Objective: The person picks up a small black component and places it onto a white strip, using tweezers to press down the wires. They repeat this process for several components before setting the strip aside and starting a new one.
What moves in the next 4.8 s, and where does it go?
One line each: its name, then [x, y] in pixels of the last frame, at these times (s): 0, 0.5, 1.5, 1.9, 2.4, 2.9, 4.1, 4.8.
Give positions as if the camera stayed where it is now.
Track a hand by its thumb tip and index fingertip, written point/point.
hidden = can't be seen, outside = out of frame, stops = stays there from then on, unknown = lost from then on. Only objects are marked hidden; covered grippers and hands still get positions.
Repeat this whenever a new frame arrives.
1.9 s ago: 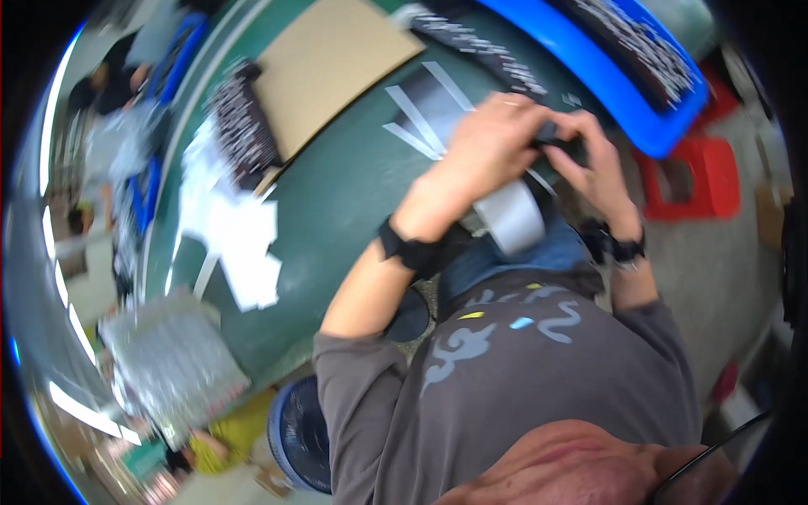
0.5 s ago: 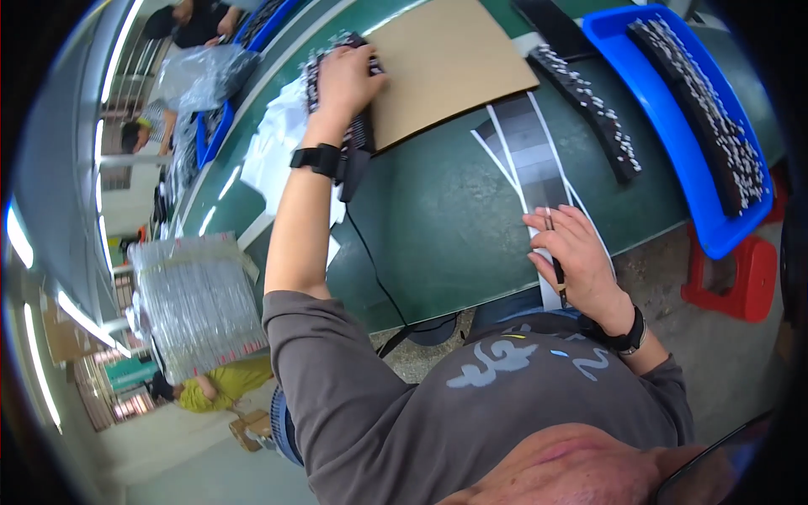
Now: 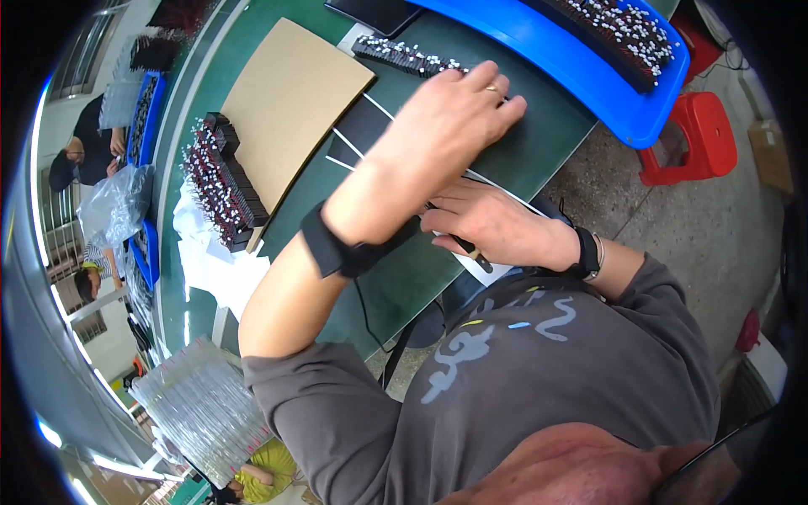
black tweezers: [467, 247] [456, 235] [535, 153] [497, 175] [505, 220] [519, 256] [544, 274] [509, 141]
white backing strip with black pads: [410, 177] [414, 189] [428, 208] [428, 208] [428, 208] [412, 228] [436, 204] [429, 220]
full strip of black pads: [486, 189] [486, 189] [486, 189] [486, 189] [486, 189] [466, 286] [412, 238] hidden
stack of black wired batteries: [448, 72] [457, 80] [470, 129] [433, 199] [363, 193] [383, 192] [330, 165] [409, 167]
left hand: [480, 112]/[514, 91] [472, 101]/[489, 83] [477, 138]/[466, 104] [454, 216]/[426, 154] [358, 193]/[355, 160] [381, 190]/[380, 162] [340, 160]/[336, 140] [429, 177]/[414, 140]
right hand: [443, 239]/[434, 226] [437, 231]/[431, 221] [490, 157]/[500, 135] [448, 194]/[451, 173] [475, 214]/[482, 203] [477, 240]/[481, 230] [518, 267]/[513, 268] [465, 154]/[470, 158]

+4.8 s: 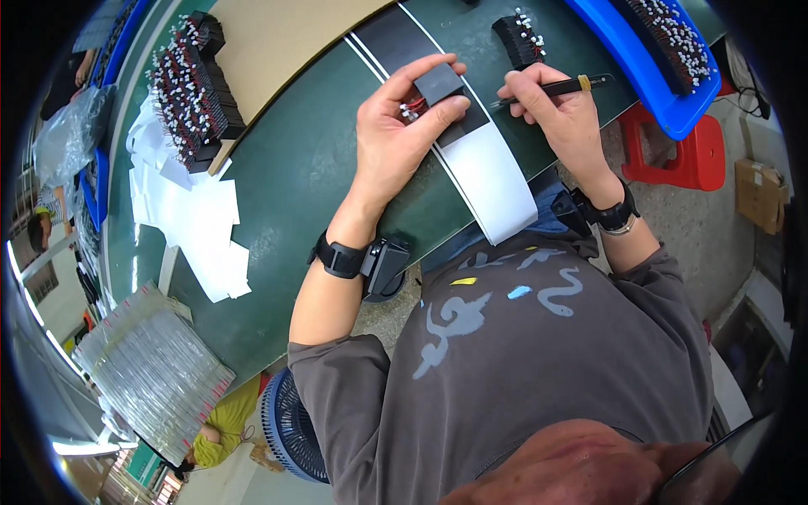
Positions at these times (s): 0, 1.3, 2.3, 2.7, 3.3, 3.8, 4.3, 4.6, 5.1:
black tweezers: [555, 88] [542, 94] [554, 86] [546, 71] [546, 69] [541, 68] stops
stack of black wired batteries: [437, 88] [434, 78] [446, 95] [454, 98] stops
black adhesive pad: [475, 120] [471, 122] [480, 102] [462, 95] stops
left hand: [463, 102]/[452, 60] [460, 90]/[447, 55] [467, 112]/[456, 70] [473, 116]/[463, 74] [467, 114]/[463, 73] [475, 119]/[468, 78] stops
right hand: [506, 88]/[505, 96] [490, 98]/[503, 103] [543, 64]/[537, 89] [523, 50]/[518, 76] [526, 48]/[516, 69] [512, 49]/[520, 77] stops

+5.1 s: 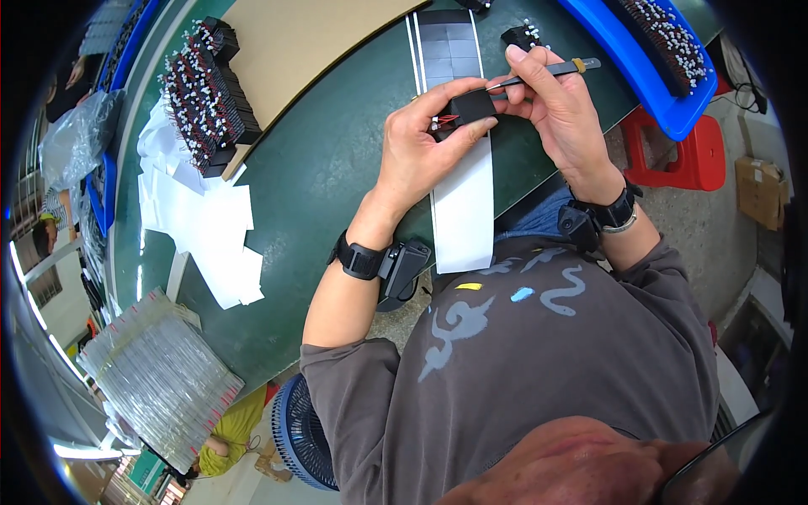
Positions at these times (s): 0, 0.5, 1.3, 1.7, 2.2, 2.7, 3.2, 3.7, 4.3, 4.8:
black tweezers: [545, 72] [550, 72] [548, 124] [563, 156] [553, 221] [540, 123] [537, 121] [532, 181] [550, 85] [547, 82]
white backing strip with black pads: [460, 160] [460, 160] [460, 160] [460, 160] [476, 159] stops
stack of black wired batteries: [470, 107] [467, 110] [450, 99] [430, 88] [437, 88] [448, 94] [450, 95] [450, 94] [471, 113] [470, 115]
small black wired battery: hidden hidden [481, 110] [526, 111] stops
black adhesive pad: hidden hidden hidden hidden [469, 158] [469, 158] [469, 158] [468, 163] [480, 114] [479, 117]
left hand: [488, 127]/[478, 86] [486, 125]/[479, 81] [473, 115]/[463, 80] [453, 90]/[435, 65] [447, 91]/[432, 61] [469, 105]/[458, 72] [470, 107]/[459, 74] [469, 108]/[461, 75] [485, 130]/[478, 90] [487, 133]/[479, 93]
right hand: [518, 56]/[528, 84] [519, 58]/[521, 85] [511, 121]/[519, 112] [531, 136]/[540, 128] [508, 221]/[504, 203] [493, 135]/[502, 135] [485, 130]/[498, 133] [490, 160]/[500, 159] [529, 66]/[519, 88] [525, 66]/[516, 91]

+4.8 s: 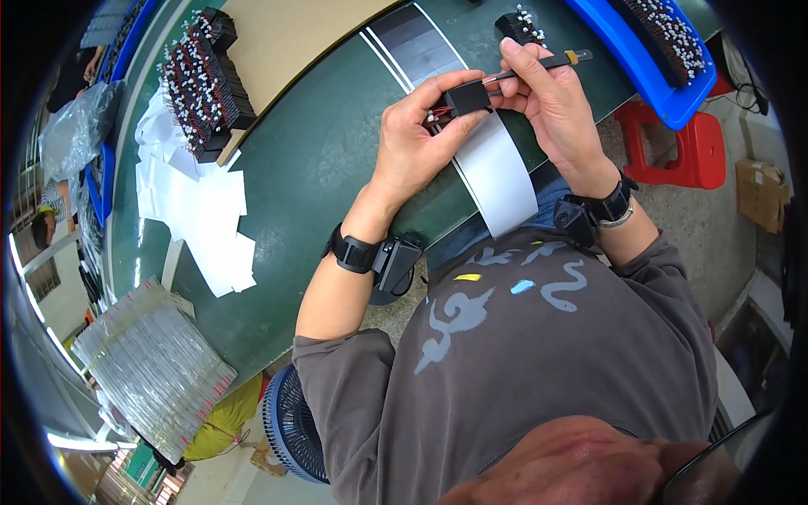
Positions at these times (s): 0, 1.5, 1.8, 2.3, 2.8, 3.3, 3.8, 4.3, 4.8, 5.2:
black tweezers: [540, 66] [557, 124] [534, 202] [547, 119] [543, 118] [537, 116] [578, 136] [554, 87] stops
white backing strip with black pads: [473, 136] [473, 136] [460, 150] stops
stack of black wired batteries: [463, 100] [452, 95] [443, 85] [454, 86] [454, 87] [455, 86] [467, 99] [472, 108] stops
black adhesive pad: hidden hidden [474, 136] [474, 136] [474, 136] [473, 140] [494, 146] [484, 108] stops
left hand: [480, 117]/[472, 78] [472, 112]/[459, 80] [461, 91]/[449, 65] [474, 100]/[461, 72] [475, 101]/[461, 74] [476, 100]/[463, 72] [483, 115]/[473, 80] [485, 126]/[481, 87] [487, 127]/[482, 87] [491, 128]/[486, 87]
right hand: [517, 49]/[509, 75] [530, 112]/[535, 100] [505, 202]/[507, 188] [492, 118]/[500, 120] [484, 117]/[503, 126] [482, 117]/[501, 124] [536, 137]/[533, 149] [528, 66]/[526, 92] [524, 62]/[528, 92] [522, 61]/[527, 94]

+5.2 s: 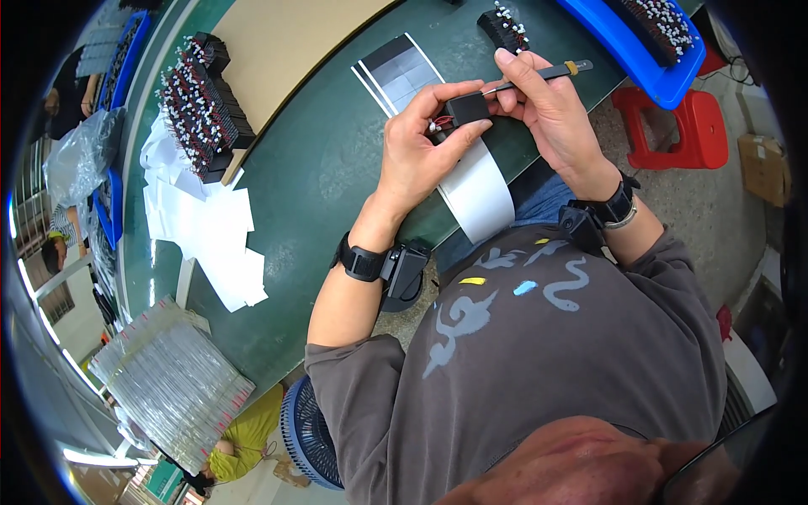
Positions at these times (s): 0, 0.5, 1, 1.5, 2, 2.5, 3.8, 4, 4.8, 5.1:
black tweezers: [540, 76] [554, 80] [531, 127] [560, 116] [565, 131] [514, 142] [520, 137] stops
stack of black wired batteries: [465, 110] [465, 109] [459, 113] [460, 104] [444, 95] [447, 89] stops
small black wired battery: hidden hidden [471, 107] [511, 86] stops
left hand: [484, 128]/[474, 87] [483, 127]/[474, 86] [478, 129]/[465, 94] [477, 123]/[465, 92] [461, 106]/[442, 81] [466, 103]/[445, 78] [470, 110]/[454, 79] stops
right hand: [506, 58]/[515, 89] [513, 66]/[515, 87] [493, 118]/[492, 105] [530, 99]/[536, 89] [526, 128]/[522, 129] [463, 141]/[485, 145] [468, 137]/[492, 139] [468, 148]/[492, 148] [471, 138]/[493, 141] [470, 147]/[492, 146]

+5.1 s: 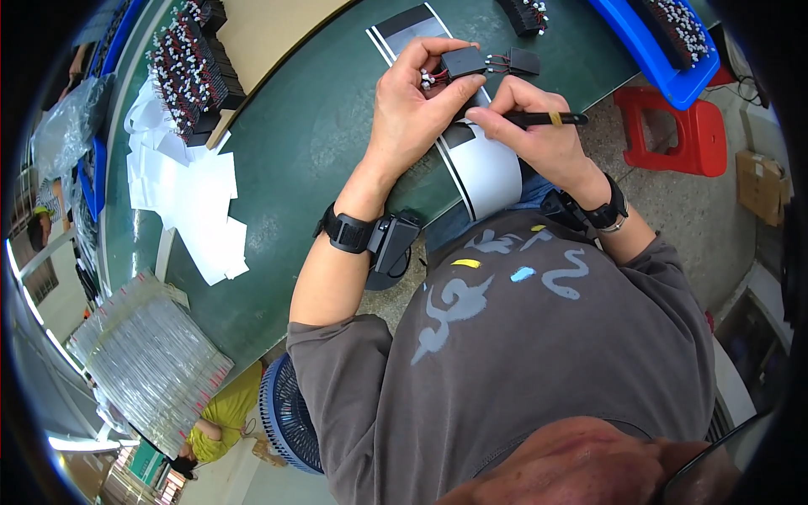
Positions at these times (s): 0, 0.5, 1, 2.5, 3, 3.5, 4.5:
black tweezers: [530, 119] [557, 70] [559, 68] [579, 130] [545, 120] [560, 114] [553, 122]
stack of black wired batteries: [462, 63] [473, 82] hidden [475, 86] [466, 85] [471, 76] [465, 70]
small black wired battery: hidden hidden hidden hidden [482, 83] [489, 70] [523, 52]
black adhesive pad: [458, 134] [482, 81] [483, 78] [482, 83] hidden hidden hidden
left hand: [480, 82]/[467, 49] [487, 100]/[484, 61] unknown
right hand: [476, 121]/[498, 122] [532, 45]/[536, 75] [530, 44]/[533, 73] [535, 91]/[525, 80] [508, 96]/[513, 81] [515, 91]/[520, 76] [525, 103]/[531, 89]

